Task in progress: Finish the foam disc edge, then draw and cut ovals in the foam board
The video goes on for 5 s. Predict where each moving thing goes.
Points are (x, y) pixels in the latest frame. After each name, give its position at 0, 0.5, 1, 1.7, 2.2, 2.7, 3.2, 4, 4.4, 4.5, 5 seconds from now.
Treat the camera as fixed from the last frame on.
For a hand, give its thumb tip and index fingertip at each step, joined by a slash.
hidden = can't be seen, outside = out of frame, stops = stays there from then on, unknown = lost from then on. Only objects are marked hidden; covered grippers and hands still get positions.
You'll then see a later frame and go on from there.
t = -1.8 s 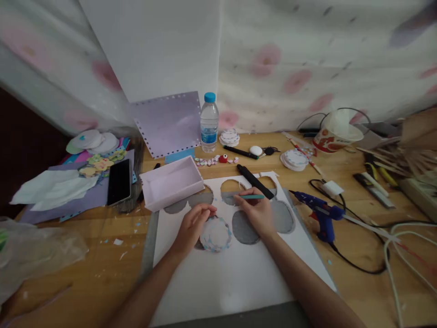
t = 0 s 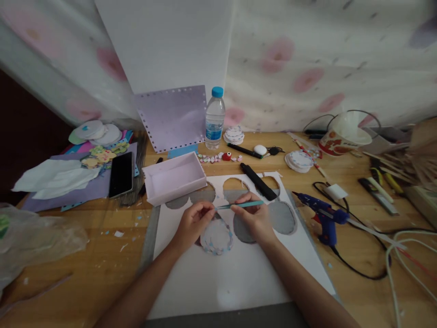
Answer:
teal tweezers: (244, 205) (247, 205) (270, 225) (245, 277) (218, 274) (164, 270) (183, 228) (194, 228) stops
blue hot glue gun: (325, 214) (325, 214) (325, 214) (325, 214) (325, 214) (325, 214) (336, 212) (248, 210) stops
left hand: (215, 210)/(215, 211) (216, 210)/(217, 210) (218, 221)/(220, 218) (215, 249)/(224, 253) (213, 268)/(215, 276) (162, 243)/(166, 253) (189, 204)/(189, 211) (204, 214)/(202, 221) stops
right hand: (232, 206)/(238, 203) (236, 204)/(243, 205) (246, 214)/(249, 217) (248, 284)/(237, 284) (232, 316)/(210, 312) unknown

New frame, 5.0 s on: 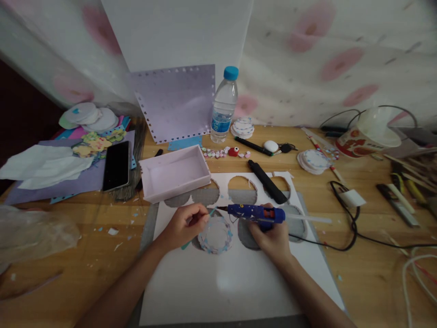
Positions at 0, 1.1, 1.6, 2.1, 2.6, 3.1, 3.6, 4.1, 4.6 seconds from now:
teal tweezers: (194, 231) (194, 233) (192, 229) (184, 234) (235, 284) (277, 245) (265, 246) (263, 248) (262, 248)
blue hot glue gun: (257, 214) (258, 214) (330, 209) (342, 225) stops
left hand: (206, 217)/(204, 224) (205, 216)/(202, 223) (202, 207)/(200, 213) (187, 212)/(188, 218) (233, 245)/(222, 261) (222, 248)/(220, 227) (222, 253)/(224, 230) (221, 249)/(223, 228) (220, 249)/(224, 228)
right hand: (253, 220)/(256, 219) (252, 217)/(257, 217) (313, 213)/(322, 209) unknown

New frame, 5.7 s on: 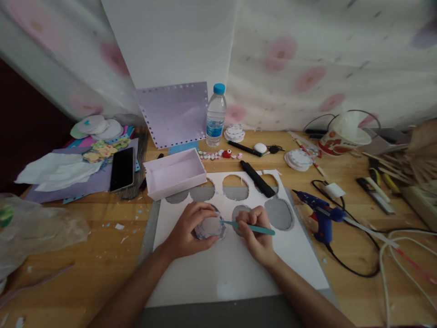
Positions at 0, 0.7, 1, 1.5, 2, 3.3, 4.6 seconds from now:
teal tweezers: (251, 227) (259, 220) (260, 212) (253, 227) (250, 237) (241, 240) (247, 237)
foam disc with pink and blue trim: (210, 225) (209, 226) (215, 231) (217, 233) (218, 233) (217, 232) (211, 231)
left hand: (216, 237)/(219, 217) (215, 239)/(218, 218) (215, 248)/(218, 220) (211, 225)/(209, 229) (214, 225)/(211, 230) (214, 220)/(210, 227) (206, 219)/(205, 229)
right hand: (243, 221)/(253, 227) (252, 214)/(261, 219) (254, 207)/(264, 212) (247, 222)/(254, 223) (243, 232)/(250, 235) (231, 236)/(244, 240) (239, 232)/(247, 235)

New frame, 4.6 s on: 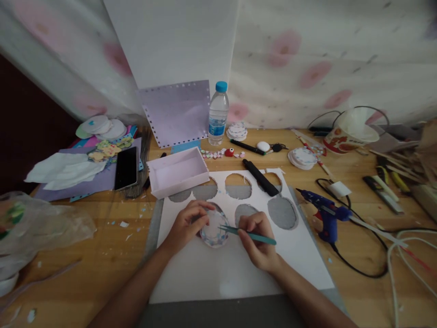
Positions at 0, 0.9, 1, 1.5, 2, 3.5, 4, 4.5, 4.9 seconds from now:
teal tweezers: (249, 235) (249, 238) (248, 237) (249, 236) (251, 238) (252, 236) (252, 226) (250, 222) (250, 227)
left hand: (209, 217)/(207, 227) (222, 246)/(227, 217) (220, 243)/(226, 217) (220, 243)/(226, 218) (224, 246)/(226, 217) (220, 252)/(224, 220) (218, 246)/(223, 216) (220, 245)/(222, 214) (223, 252)/(223, 215)
right hand: (242, 230)/(249, 233) (242, 231)/(248, 236) (242, 230)/(250, 237) (241, 230)/(251, 236) (243, 231)/(252, 239) (244, 232)/(248, 228) (244, 226)/(241, 219) (246, 224)/(243, 220) (241, 228)/(251, 229)

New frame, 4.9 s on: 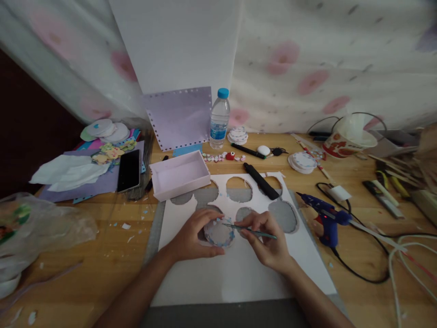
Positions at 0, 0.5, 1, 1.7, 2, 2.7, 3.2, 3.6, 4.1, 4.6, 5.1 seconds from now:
teal tweezers: (251, 231) (249, 235) (268, 213) (263, 204) (264, 204) (236, 198) (207, 193) (212, 189) (263, 200) (259, 206) (249, 208)
shallow pink box: (180, 175) (180, 175) (180, 175) (180, 175) (180, 175) (185, 183) (186, 183) (186, 183) (182, 172) stops
left hand: (225, 255)/(225, 218) (221, 251)/(223, 221) (221, 253)/(224, 223) (225, 260)/(228, 221) (190, 205)/(190, 187) (177, 207)/(183, 208) (177, 207)/(182, 208) (177, 206)/(182, 208) (176, 194)/(178, 194) (205, 195)/(209, 190) (218, 207)/(221, 206)
right hand: (243, 231)/(253, 232) (241, 235)/(250, 239) (262, 210)/(271, 213) (257, 200)/(265, 203) (257, 200)/(265, 202) (232, 200)/(241, 203) (205, 194)/(201, 196) (209, 188)/(209, 194) (255, 197)/(269, 204) (256, 204)/(267, 210) (245, 206)/(257, 213)

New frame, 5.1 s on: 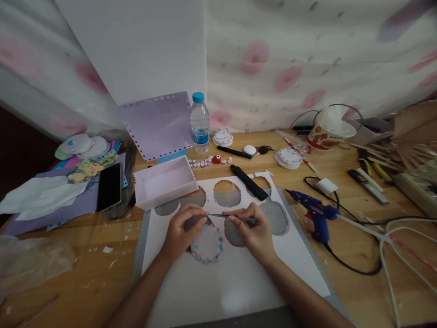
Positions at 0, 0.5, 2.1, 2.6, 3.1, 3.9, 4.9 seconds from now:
teal tweezers: (234, 217) (235, 216) (194, 240) (149, 252) (164, 239) (188, 235) (189, 236)
blue hot glue gun: (315, 209) (315, 209) (315, 209) (315, 209) (322, 197) (244, 203) (240, 204)
left hand: (204, 218)/(207, 216) (204, 218)/(205, 219) (187, 221)/(193, 233) (150, 224)/(152, 240) (171, 217)/(169, 232) (202, 215)/(195, 231) (202, 216)/(195, 232)
right hand: (230, 215)/(243, 221) (232, 216)/(244, 218) (224, 256)/(223, 240) unknown

